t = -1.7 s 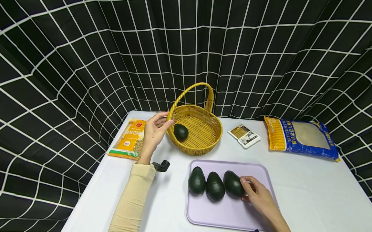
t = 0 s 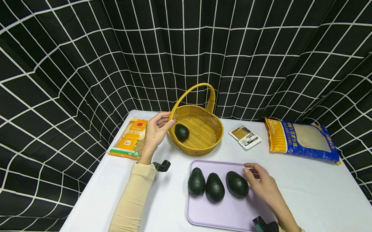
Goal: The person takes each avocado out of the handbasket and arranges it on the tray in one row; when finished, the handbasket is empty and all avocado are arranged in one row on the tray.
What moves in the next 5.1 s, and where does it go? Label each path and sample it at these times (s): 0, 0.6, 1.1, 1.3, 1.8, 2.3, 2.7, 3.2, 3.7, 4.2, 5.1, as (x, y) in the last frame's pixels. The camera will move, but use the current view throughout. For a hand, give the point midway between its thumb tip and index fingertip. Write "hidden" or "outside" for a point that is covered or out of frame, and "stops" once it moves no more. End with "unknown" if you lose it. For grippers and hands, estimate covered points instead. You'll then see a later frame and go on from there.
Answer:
right hand: (247, 167) (236, 142) (221, 134) (216, 131) (202, 124) (192, 122) (189, 123) (185, 124) (183, 127) stops

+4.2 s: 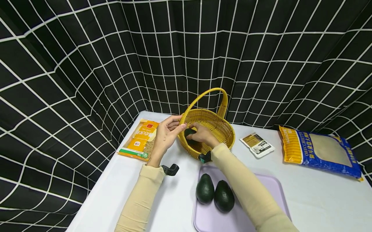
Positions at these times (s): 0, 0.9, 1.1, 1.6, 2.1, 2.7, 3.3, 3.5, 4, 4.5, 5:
dark green avocado: (191, 135) (194, 134) (195, 132) (199, 131) (204, 130) (210, 131) (219, 133) (222, 135) (229, 140) (236, 146) (247, 151)
right hand: (192, 132) (194, 131) (196, 129) (200, 126) (205, 125) (211, 125) (221, 127) (224, 128) (231, 133) (238, 139) (250, 144)

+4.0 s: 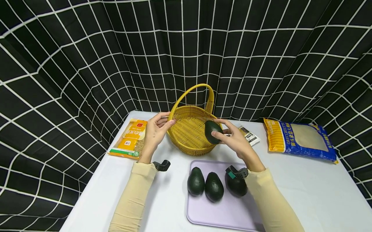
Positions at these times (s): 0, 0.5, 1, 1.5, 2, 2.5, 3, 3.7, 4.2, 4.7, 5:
dark green avocado: (214, 132) (221, 138) (231, 142) (242, 151) (249, 160) (254, 172) (256, 180) (251, 186) stops
right hand: (217, 126) (224, 132) (236, 136) (248, 144) (255, 154) (260, 166) (261, 175) (255, 181) (257, 186) (258, 184) (259, 184)

